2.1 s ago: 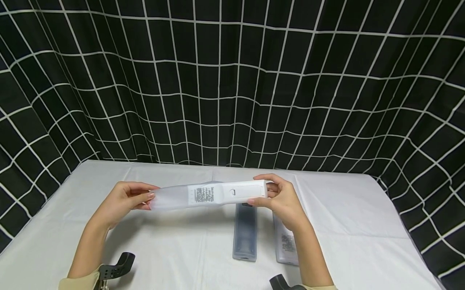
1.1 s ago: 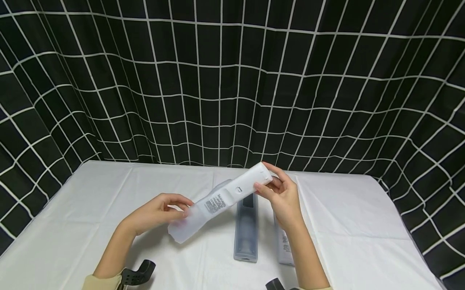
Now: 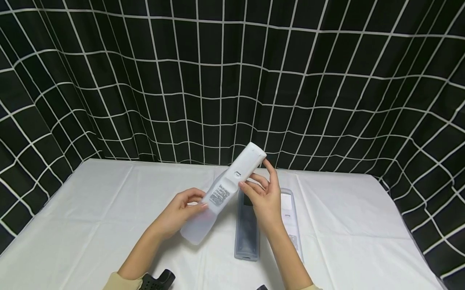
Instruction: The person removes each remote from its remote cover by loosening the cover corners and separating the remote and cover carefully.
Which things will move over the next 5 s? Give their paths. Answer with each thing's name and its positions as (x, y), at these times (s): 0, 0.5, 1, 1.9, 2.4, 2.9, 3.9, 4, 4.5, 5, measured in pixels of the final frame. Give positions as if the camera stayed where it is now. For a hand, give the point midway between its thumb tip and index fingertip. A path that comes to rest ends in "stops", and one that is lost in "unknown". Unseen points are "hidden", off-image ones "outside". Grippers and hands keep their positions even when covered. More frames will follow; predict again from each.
white remote control: (234, 177) (238, 179) (238, 180) (246, 178) (245, 177) (244, 176) (253, 172) (252, 173) (240, 184) (227, 197)
translucent silicone remote cover: (207, 209) (211, 211) (211, 211) (209, 212) (210, 213) (207, 221) (200, 215) (199, 214) (192, 211) (176, 206)
left hand: (220, 198) (223, 203) (221, 203) (219, 204) (221, 205) (221, 205) (213, 202) (213, 201) (205, 197) (190, 193)
right hand: (261, 169) (262, 171) (264, 170) (273, 167) (272, 165) (268, 166) (277, 163) (276, 163) (262, 170) (249, 178)

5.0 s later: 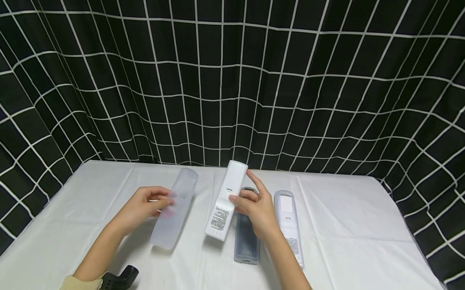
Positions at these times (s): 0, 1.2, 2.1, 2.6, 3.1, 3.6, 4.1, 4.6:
white remote control: (227, 199) (216, 218) (212, 224) (213, 226) (215, 227) (215, 231) stops
translucent silicone remote cover: (175, 208) (116, 212) (91, 220) (89, 221) stops
left hand: (190, 195) (137, 198) (113, 203) unknown
right hand: (249, 180) (229, 193) (225, 198) (227, 200) (228, 201) (229, 204) (232, 204) (244, 200)

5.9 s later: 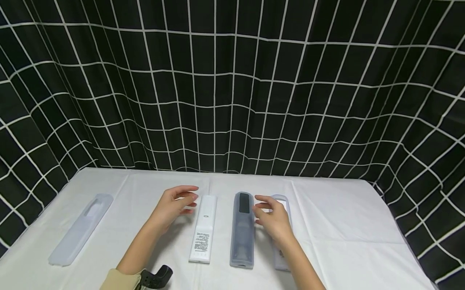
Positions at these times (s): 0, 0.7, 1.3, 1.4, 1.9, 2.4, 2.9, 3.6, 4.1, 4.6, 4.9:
left hand: (210, 188) (240, 192) (246, 199) (247, 200) (247, 203) (247, 199) (246, 192) (249, 183) stops
right hand: (263, 197) (262, 195) (260, 200) (260, 201) (259, 204) (260, 198) (261, 193) (262, 185) (264, 181) (264, 183) (264, 186)

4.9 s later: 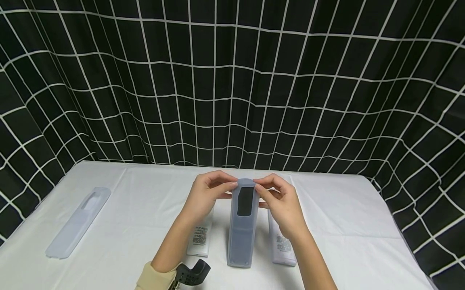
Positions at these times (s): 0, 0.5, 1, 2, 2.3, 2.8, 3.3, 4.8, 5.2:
left hand: (247, 179) (247, 180) (246, 181) (246, 182) (246, 183) (247, 183) (246, 181) (252, 188) (252, 188)

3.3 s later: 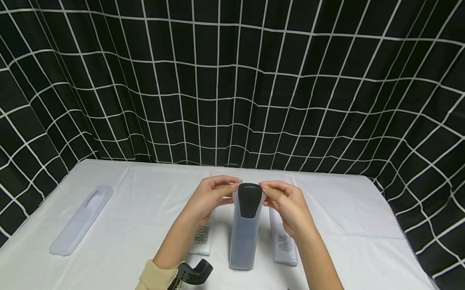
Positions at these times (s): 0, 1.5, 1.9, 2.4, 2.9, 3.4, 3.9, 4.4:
black remote control: (246, 225) (246, 220) (245, 220) (246, 221) (247, 219) (246, 203) (242, 201) (241, 207)
translucent silicone remote cover: (246, 226) (246, 223) (245, 223) (244, 223) (245, 222) (243, 204) (239, 202) (238, 208)
left hand: (249, 181) (255, 187) (254, 188) (255, 190) (256, 190) (253, 193) (249, 190) (248, 196)
right hand: (268, 183) (270, 180) (269, 180) (267, 183) (273, 183) (282, 180) (281, 177) (275, 184)

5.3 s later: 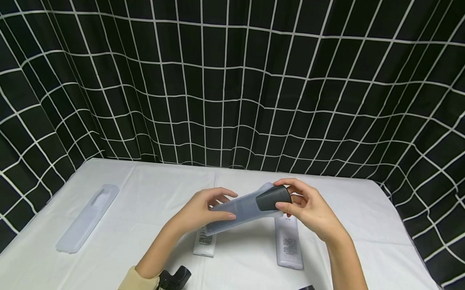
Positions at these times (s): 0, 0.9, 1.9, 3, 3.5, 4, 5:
black remote control: (248, 209) (250, 200) (254, 201) (259, 200) (262, 200) (265, 199) (270, 198)
left hand: (246, 200) (231, 200) (231, 203) (230, 202) (229, 202) (228, 202) (225, 202)
right hand: (281, 191) (285, 188) (290, 188) (294, 188) (296, 187) (299, 187) (304, 186)

